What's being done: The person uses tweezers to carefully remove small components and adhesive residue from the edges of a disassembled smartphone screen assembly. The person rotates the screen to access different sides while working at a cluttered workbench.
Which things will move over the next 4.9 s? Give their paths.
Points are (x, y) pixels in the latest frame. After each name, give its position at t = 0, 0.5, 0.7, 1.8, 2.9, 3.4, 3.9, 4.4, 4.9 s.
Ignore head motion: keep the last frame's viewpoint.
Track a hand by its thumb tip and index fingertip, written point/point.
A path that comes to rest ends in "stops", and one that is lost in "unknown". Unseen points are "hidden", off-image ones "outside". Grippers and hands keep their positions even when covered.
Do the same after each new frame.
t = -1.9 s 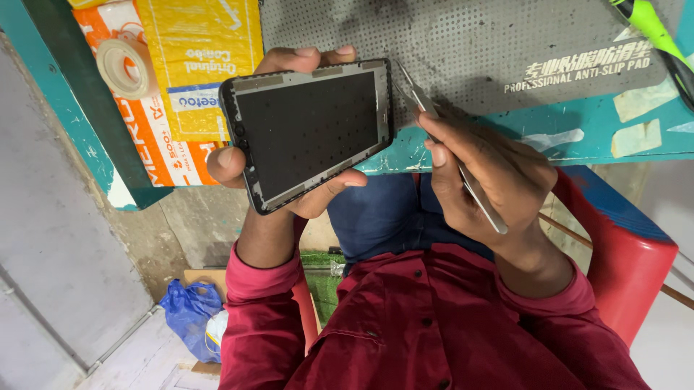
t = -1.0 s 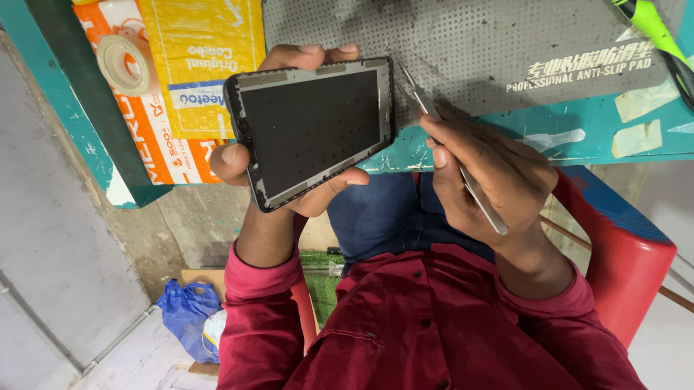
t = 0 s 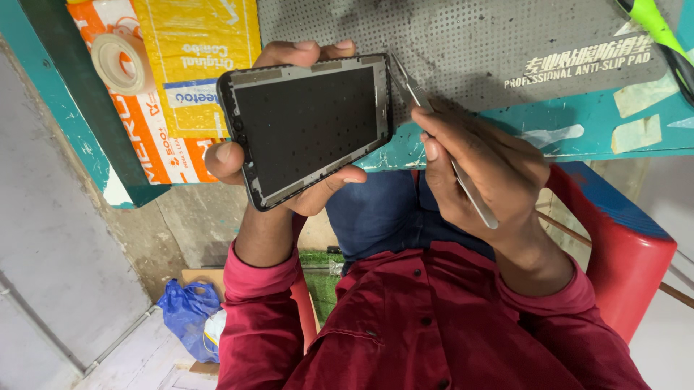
metal tweezers: (445, 144) (450, 143) (448, 141) (448, 139) (470, 128) (468, 129) (465, 132) (462, 132) (468, 130)
left hand: (262, 168)/(297, 62) (352, 191)/(265, 96) (320, 184)/(279, 71) (350, 189)/(276, 90) (327, 184)/(282, 72) (338, 187)/(285, 71) (353, 187)/(279, 84) (332, 186)/(285, 75) (352, 183)/(259, 93)
right hand: (429, 131)/(428, 111) (433, 131)/(431, 108) (431, 132)/(430, 108) (430, 127)/(428, 97) (455, 113)/(442, 84) (453, 115)/(445, 81) (445, 115)/(436, 86) (446, 116)/(436, 86) (451, 115)/(441, 83)

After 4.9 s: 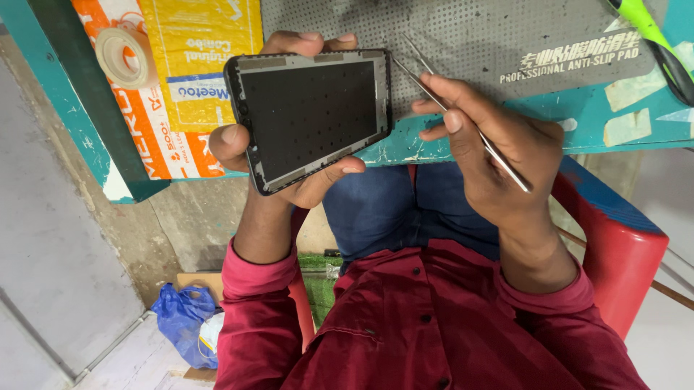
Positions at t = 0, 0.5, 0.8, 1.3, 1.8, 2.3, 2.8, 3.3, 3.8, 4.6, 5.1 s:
metal tweezers: (464, 121) (462, 120) (463, 121) (464, 118) (469, 116) stops
left hand: (351, 176)/(262, 85) (333, 175)/(282, 76) (315, 169)/(281, 59) (340, 179)/(267, 78) (345, 178)/(283, 68) (354, 176)/(260, 94) (355, 177)/(260, 83) (334, 177)/(275, 75) (355, 177)/(259, 84) (358, 174)/(258, 95) (343, 176)/(273, 77)
right hand: (448, 107)/(438, 76) (445, 105)/(435, 80) (446, 107)/(435, 76) (448, 106)/(435, 74) (455, 102)/(442, 69) (459, 101)/(446, 68) stops

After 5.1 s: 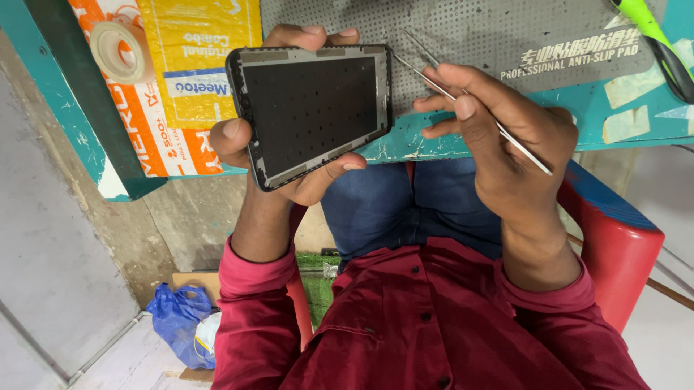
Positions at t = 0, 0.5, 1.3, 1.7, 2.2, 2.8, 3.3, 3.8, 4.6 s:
left hand: (344, 173)/(275, 73) (358, 171)/(261, 76) (352, 174)/(281, 70) (360, 173)/(267, 74) (352, 174)/(282, 68) (354, 174)/(277, 78) (355, 175)/(273, 75) (363, 173)/(285, 63) (362, 171)/(272, 75)

